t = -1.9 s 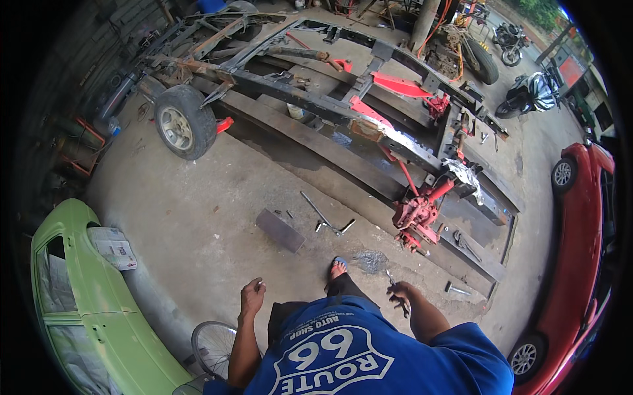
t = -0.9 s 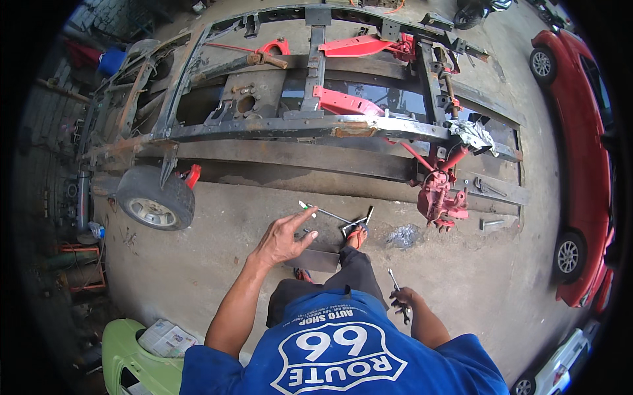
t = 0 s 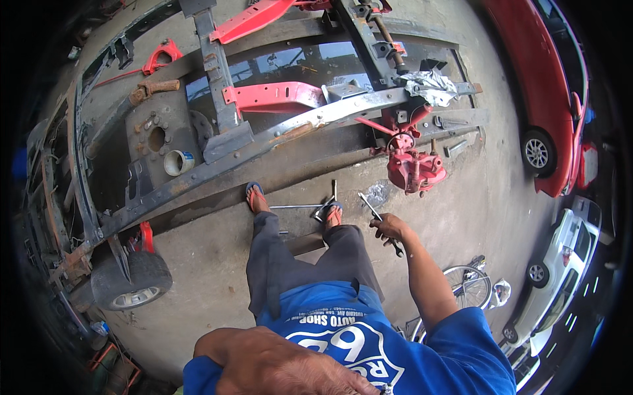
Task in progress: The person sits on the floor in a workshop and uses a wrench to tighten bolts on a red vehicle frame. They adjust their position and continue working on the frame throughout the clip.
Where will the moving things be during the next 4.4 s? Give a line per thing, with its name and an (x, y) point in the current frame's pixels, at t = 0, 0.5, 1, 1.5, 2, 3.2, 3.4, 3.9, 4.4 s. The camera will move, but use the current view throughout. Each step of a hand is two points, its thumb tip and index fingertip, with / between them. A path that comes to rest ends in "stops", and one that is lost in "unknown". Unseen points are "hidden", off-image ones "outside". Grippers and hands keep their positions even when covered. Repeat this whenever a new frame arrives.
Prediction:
short silver combination wrench: (374, 212) (334, 192) (325, 187) (325, 168) (316, 171) (351, 122) (356, 120) stops
long steel combination wrench: (388, 234) (349, 203) (338, 197) (331, 173) (327, 179) (366, 177) (361, 176) (356, 178) (362, 184)
left hand: outside (303, 277)/(289, 272) (310, 262)/(303, 261) (329, 172)/(323, 171) (330, 175)/(325, 177) (348, 110)/(351, 106) (353, 107)/(351, 97) stops
right hand: (372, 223)/(373, 226) (340, 203)/(342, 201) (330, 193)/(330, 193) (329, 175)/(328, 172) (328, 184)/(329, 177) (367, 181)/(364, 166) (363, 182)/(359, 168) (360, 181)/(353, 169) (366, 186)/(359, 176)

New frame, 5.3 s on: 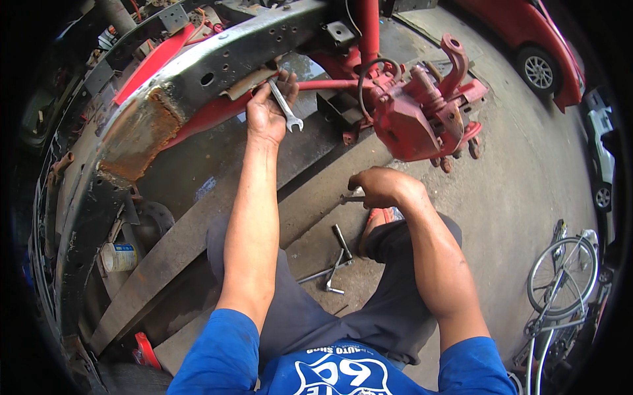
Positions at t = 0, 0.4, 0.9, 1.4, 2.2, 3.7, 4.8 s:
short silver combination wrench: (283, 104) (287, 105) (290, 102) (290, 102) (291, 103) (288, 95) (264, 107)
long steel combination wrench: (363, 199) (357, 181) (323, 223) (324, 158) (323, 143) (333, 156) (273, 174)
left hand: (266, 82)/(277, 72) (275, 88)/(282, 82) (289, 101)/(297, 91) (289, 98)/(299, 94) (289, 98)/(299, 95) (291, 98)/(307, 109) (259, 108)/(273, 120)
right hand: (374, 199)/(357, 187) (364, 187)/(351, 165) (345, 236)/(324, 220) (319, 165)/(323, 170) (322, 149)/(333, 151) (336, 150)/(337, 181) (261, 173)/(262, 192)

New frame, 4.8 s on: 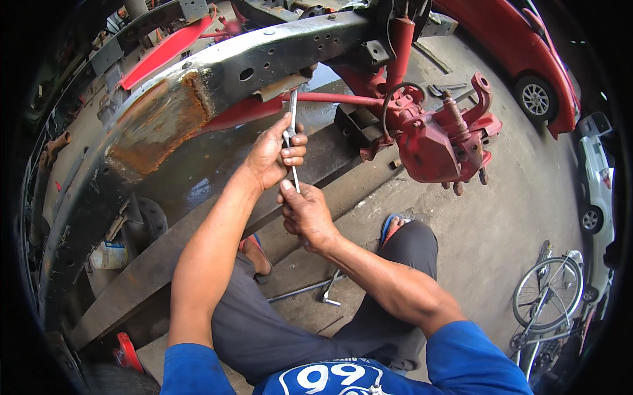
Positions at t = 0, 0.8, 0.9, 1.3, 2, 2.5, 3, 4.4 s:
short silver combination wrench: (293, 114) (287, 115) (294, 111) (297, 103) (297, 104) (303, 106) (304, 105) (294, 105)
long steel combination wrench: (297, 184) (300, 185) (315, 183) (338, 164) (331, 165) (341, 175) (334, 177) (326, 178)
left hand: (288, 114)/(301, 128) (287, 109)/(299, 112) (293, 108)/(306, 112) (296, 96)/(312, 99) (298, 96)/(311, 98) (302, 101)/(316, 102) (305, 100)/(318, 103) (296, 97)/(306, 104)
right hand: (285, 181)/(283, 201) (291, 188)/(288, 204) (308, 187)/(305, 202) (333, 176)/(341, 182) (330, 178)/(331, 182) (350, 178)/(343, 197) (328, 176)/(329, 200) (315, 180)/(316, 201)

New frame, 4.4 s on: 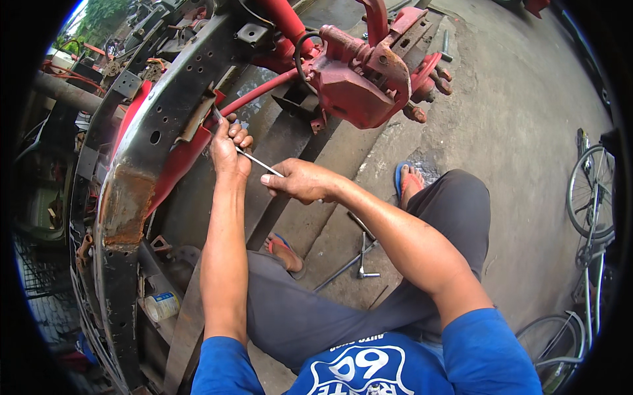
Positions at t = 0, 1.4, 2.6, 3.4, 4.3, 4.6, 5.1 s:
short silver combination wrench: (223, 123) (209, 136) (226, 122) (231, 119) (220, 121) (220, 123) (231, 116)
long steel combination wrench: (274, 173) (229, 199) (284, 166) (290, 154) (277, 155) (277, 155) (298, 143)
left hand: (220, 117)/(232, 116) (207, 126)/(226, 126) (227, 118)/(240, 118) (232, 113)/(244, 113) (219, 113)/(231, 111) (217, 112)/(230, 112) (229, 110)/(243, 107)
right hand: (262, 181)/(278, 197) (219, 202)/(231, 222) (274, 175)/(295, 190) (280, 166)/(304, 177) (271, 167)/(283, 174) (272, 166)/(282, 172) (291, 157)/(312, 154)

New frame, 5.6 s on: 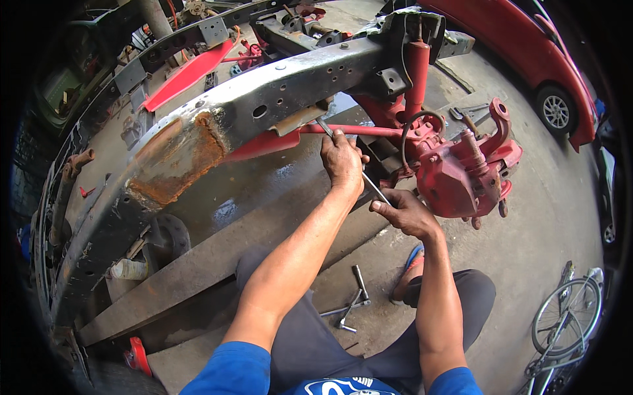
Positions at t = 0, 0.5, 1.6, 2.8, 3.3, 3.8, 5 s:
short silver combination wrench: (329, 135) (325, 139) (324, 138) (320, 139) (324, 149) (295, 151) (306, 143)
long steel combination wrench: (380, 196) (366, 202) (352, 207) (351, 215) (346, 208) (281, 208) (327, 216)
left hand: (339, 130)/(347, 132) (327, 133)/(333, 124) (324, 131)/(335, 130) (320, 136)/(333, 138) (324, 180)/(350, 189) (272, 170)/(292, 189) (304, 142)/(317, 146)
right hand: (372, 207)/(379, 214) (363, 214)/(364, 214) (350, 210)/(354, 239) (346, 210)/(349, 236) (345, 213)/(349, 238) (268, 212)/(264, 234) (317, 218)/(318, 238)

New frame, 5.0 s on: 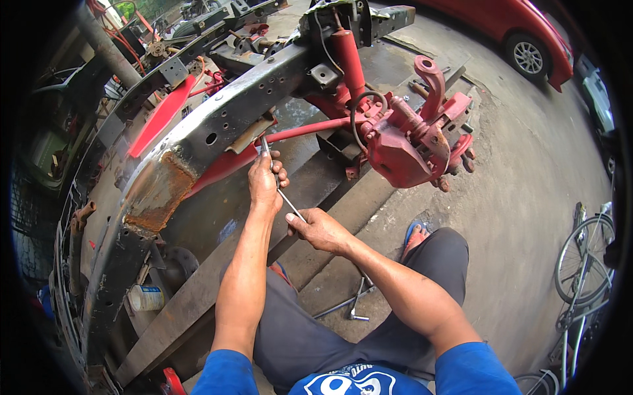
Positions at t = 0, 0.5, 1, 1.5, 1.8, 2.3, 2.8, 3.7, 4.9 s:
short silver combination wrench: (266, 153) (275, 147) (277, 146) (278, 153) (257, 161) (260, 152) (271, 150) (275, 145) (255, 162)
long steel combination wrench: (298, 213) (319, 200) (317, 202) (307, 207) (260, 220) (272, 219) (311, 208) (322, 199) (255, 218)
left hand: (264, 153)/(277, 153) (274, 146)/(286, 144) (275, 144)/(287, 143) (279, 165)/(304, 178) (245, 172)/(263, 194) (261, 150)/(272, 155) (273, 146)/(283, 149) (277, 141)/(288, 143) (244, 167)/(245, 172)
right hand: (288, 217)/(296, 235) (310, 205)/(320, 223) (318, 203)/(323, 223) (308, 208)/(319, 230) (250, 220)/(255, 242) (263, 223)/(270, 246) (301, 211)/(311, 232) (314, 204)/(326, 223) (247, 217)/(250, 240)

